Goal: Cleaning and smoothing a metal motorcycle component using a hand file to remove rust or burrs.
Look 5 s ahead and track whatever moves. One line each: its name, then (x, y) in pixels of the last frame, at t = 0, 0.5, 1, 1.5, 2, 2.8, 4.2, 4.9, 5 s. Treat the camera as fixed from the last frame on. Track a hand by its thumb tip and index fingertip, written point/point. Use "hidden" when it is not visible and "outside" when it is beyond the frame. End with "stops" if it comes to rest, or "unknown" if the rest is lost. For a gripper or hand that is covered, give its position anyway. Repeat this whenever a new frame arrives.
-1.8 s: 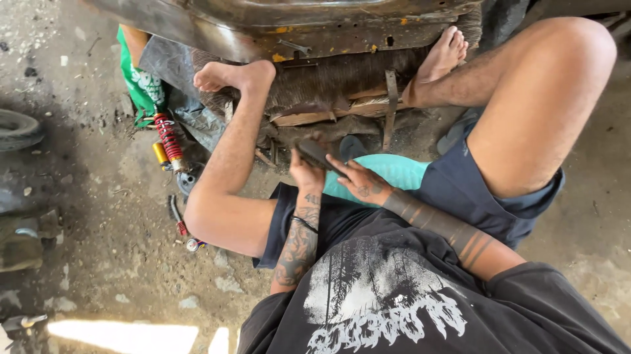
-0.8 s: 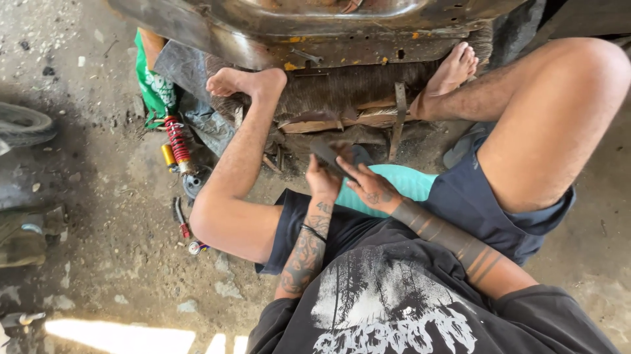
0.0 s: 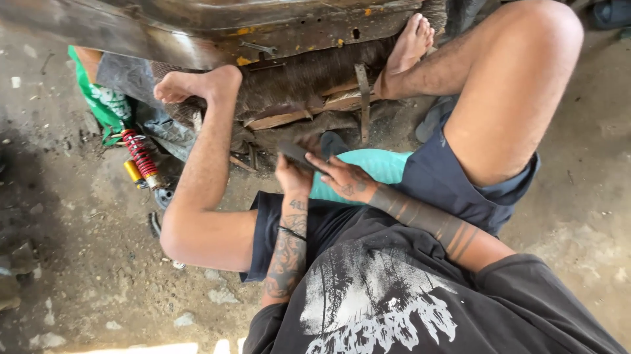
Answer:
dark wooden-handled wire brush: (310, 162) (309, 168) (309, 160) (311, 157) (303, 166) (306, 165) (305, 155) (323, 136) (339, 116)
oval metal plate with holes: hidden hidden hidden hidden (272, 155) (276, 156) (285, 155) (306, 145) (308, 136)
left hand: (280, 150)/(298, 137) (271, 153)/(291, 138) (279, 153)/(299, 138) (281, 151)/(306, 139) (258, 157)/(282, 135) (258, 156)/(292, 139) (267, 152)/(302, 138) (274, 138)/(302, 120) (282, 131)/(308, 117)
right hand: (321, 177)/(309, 155) (324, 183)/(309, 161) (322, 178)/(308, 155) (323, 174)/(311, 152) (325, 182)/(309, 160) (321, 179)/(306, 160) (318, 172)/(304, 151) (332, 153)/(322, 124) (345, 140)/(340, 109)

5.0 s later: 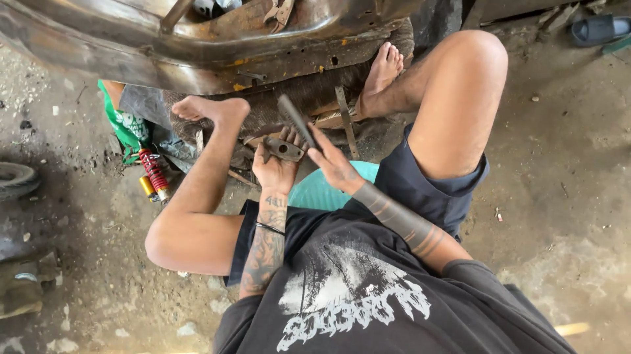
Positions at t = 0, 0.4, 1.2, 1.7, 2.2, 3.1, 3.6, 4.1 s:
dark wooden-handled wire brush: (305, 132) (349, 112) outside outside outside (279, 16) (278, 49) (279, 17)
oval metal plate with holes: (283, 149) (261, 134) (254, 60) (284, 37) (259, 43) (249, 45) (254, 39) (255, 44)
left hand: (260, 145)/(283, 133) (240, 124)/(249, 93) (242, 62)/(257, 42) (268, 52)/(280, 35) (236, 51)/(256, 36) (228, 52)/(247, 38) (237, 56)/(243, 41) (234, 52)/(253, 39)
right hand: (310, 151)/(307, 126) (355, 129)/(349, 97) outside outside (281, 7)/outside (289, 35)/(272, 4) (287, 56)/(268, 30) (291, 34)/(273, 5)

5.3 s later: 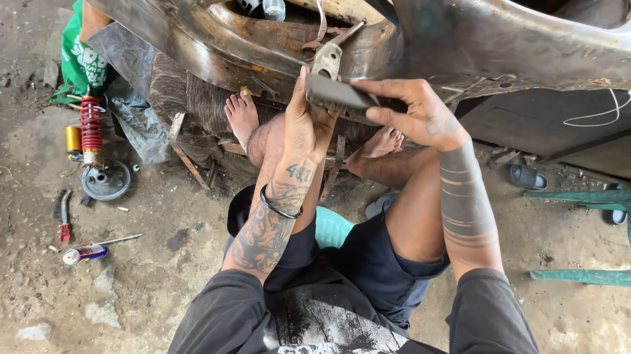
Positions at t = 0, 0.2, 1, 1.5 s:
dark wooden-handled wire brush: (361, 99) (374, 66) (363, 79) (351, 110)
right hand: (369, 109)/(357, 77) (379, 90)/(373, 59) (369, 98)/(363, 64) (360, 125)/(349, 88)

